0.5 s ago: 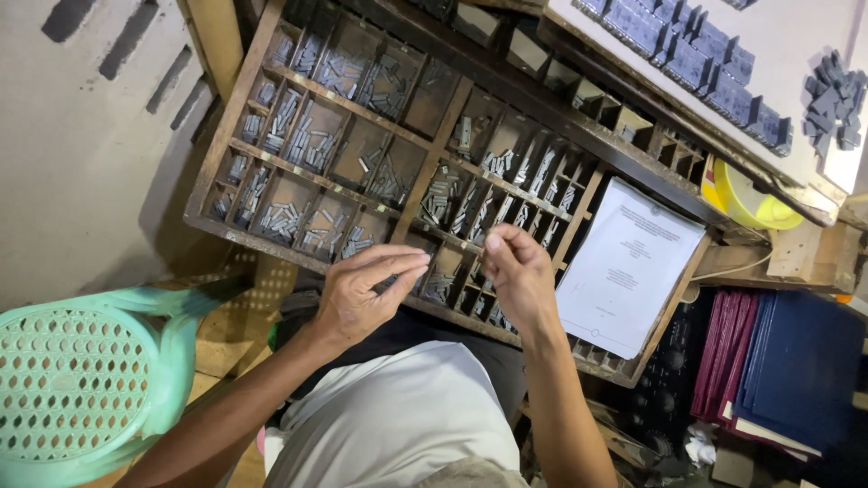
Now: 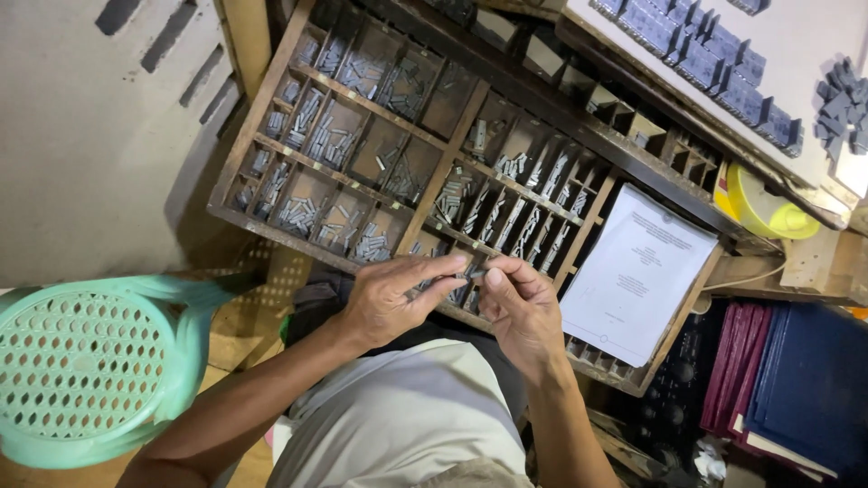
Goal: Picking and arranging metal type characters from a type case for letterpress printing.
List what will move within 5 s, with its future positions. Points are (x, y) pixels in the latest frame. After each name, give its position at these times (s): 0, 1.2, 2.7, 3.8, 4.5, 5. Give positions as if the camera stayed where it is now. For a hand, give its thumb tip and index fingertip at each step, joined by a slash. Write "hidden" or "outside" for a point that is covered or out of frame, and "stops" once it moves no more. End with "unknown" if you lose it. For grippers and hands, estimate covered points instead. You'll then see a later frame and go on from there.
row of metal type pieces: (454, 274) (464, 278) hidden (479, 300) hidden hidden
left hand: (458, 278)/(466, 255) (452, 282)/(474, 281) (466, 315)/(488, 307) (473, 303)/(488, 285) (448, 298)/(463, 293) (454, 286)/(472, 278)
right hand: (491, 275)/(487, 267) (524, 309)/(524, 275) (488, 321)/(502, 294) (491, 304)/(494, 290) (486, 299)/(485, 295) (476, 223)/(482, 216)

